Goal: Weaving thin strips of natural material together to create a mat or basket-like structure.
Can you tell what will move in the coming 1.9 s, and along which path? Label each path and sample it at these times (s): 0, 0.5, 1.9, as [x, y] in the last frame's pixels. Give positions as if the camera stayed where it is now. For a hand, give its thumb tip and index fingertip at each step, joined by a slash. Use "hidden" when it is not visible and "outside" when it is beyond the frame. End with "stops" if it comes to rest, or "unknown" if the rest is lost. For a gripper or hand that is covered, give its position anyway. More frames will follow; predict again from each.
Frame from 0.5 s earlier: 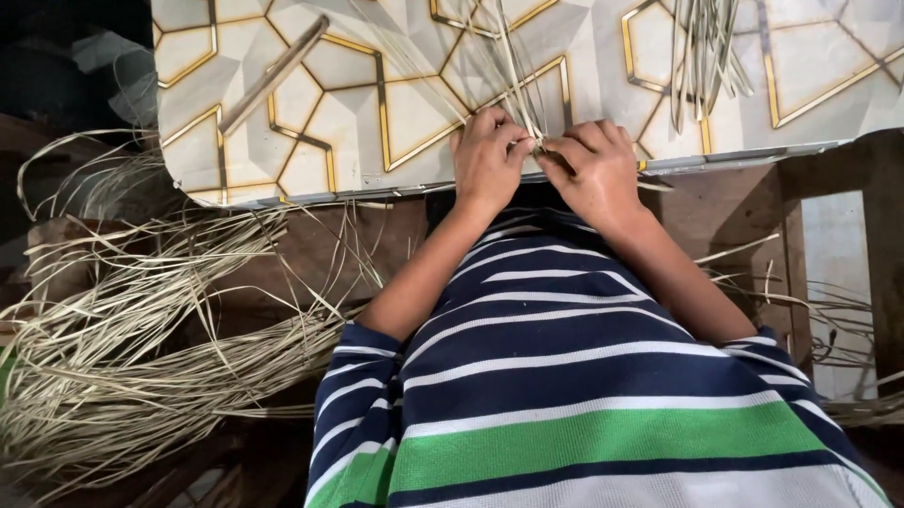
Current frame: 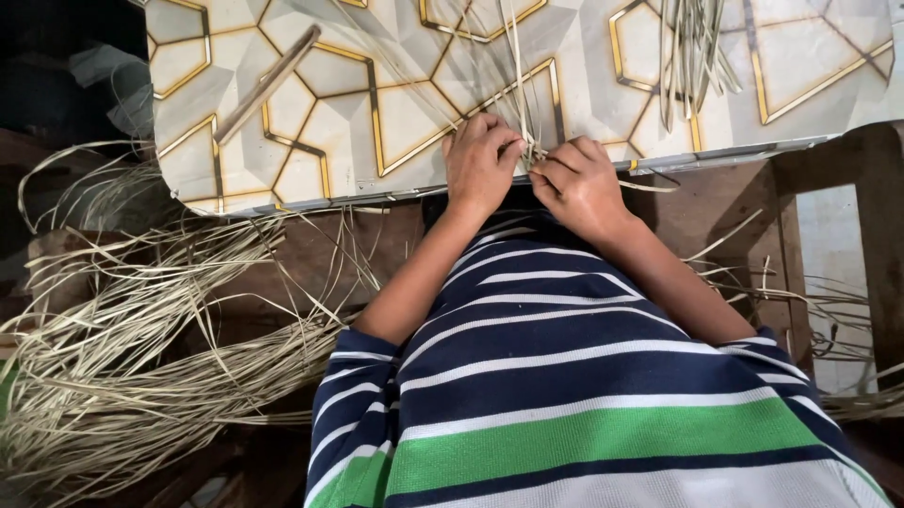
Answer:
left hand: [524, 143]/[516, 144] [524, 142]/[515, 144] [614, 136]/[606, 148]
right hand: [534, 169]/[537, 168] [547, 168]/[542, 161] [607, 184]/[622, 185]

